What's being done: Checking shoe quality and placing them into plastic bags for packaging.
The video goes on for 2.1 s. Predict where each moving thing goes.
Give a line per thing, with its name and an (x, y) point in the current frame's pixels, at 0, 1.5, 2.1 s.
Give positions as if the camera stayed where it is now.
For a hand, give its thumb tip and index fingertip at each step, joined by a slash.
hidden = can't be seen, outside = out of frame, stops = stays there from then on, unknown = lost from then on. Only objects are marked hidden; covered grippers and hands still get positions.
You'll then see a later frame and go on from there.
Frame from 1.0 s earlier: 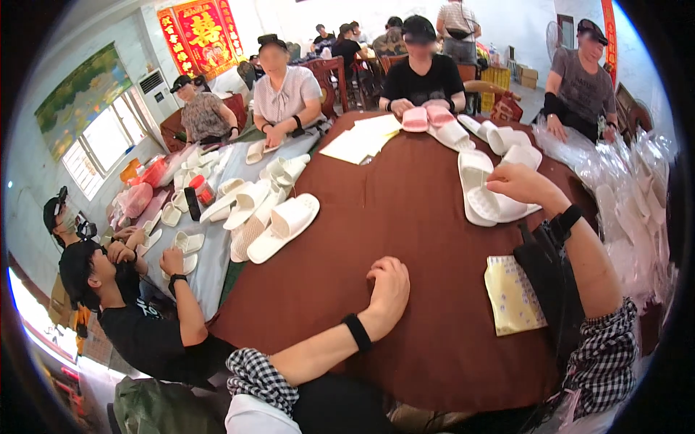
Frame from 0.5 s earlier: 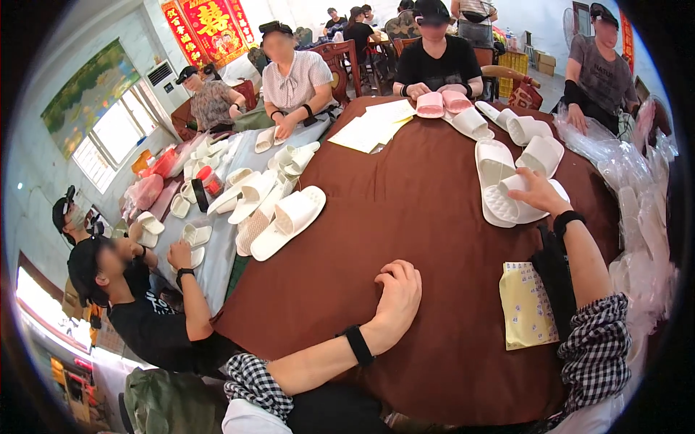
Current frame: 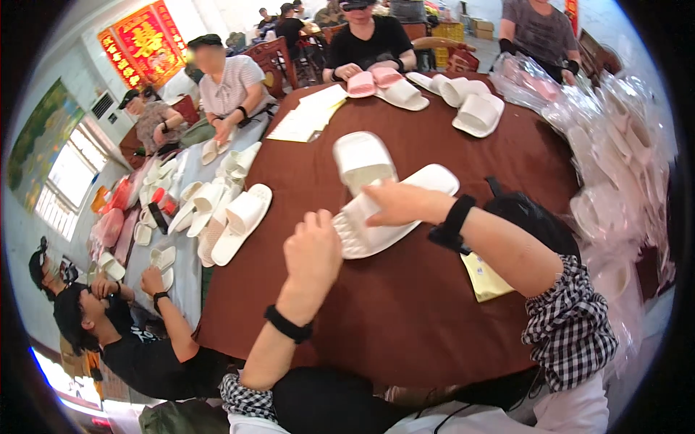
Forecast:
white slide slipper: (366, 174) (395, 249) (400, 258)
white slide slipper: (395, 215) (345, 285) (345, 289)
left hand: (333, 229)/(324, 224) (374, 262)/(382, 242) (367, 261)/(379, 238)
right hand: (369, 228)/(365, 189) (394, 297)/(406, 257) (440, 245)/(434, 236)

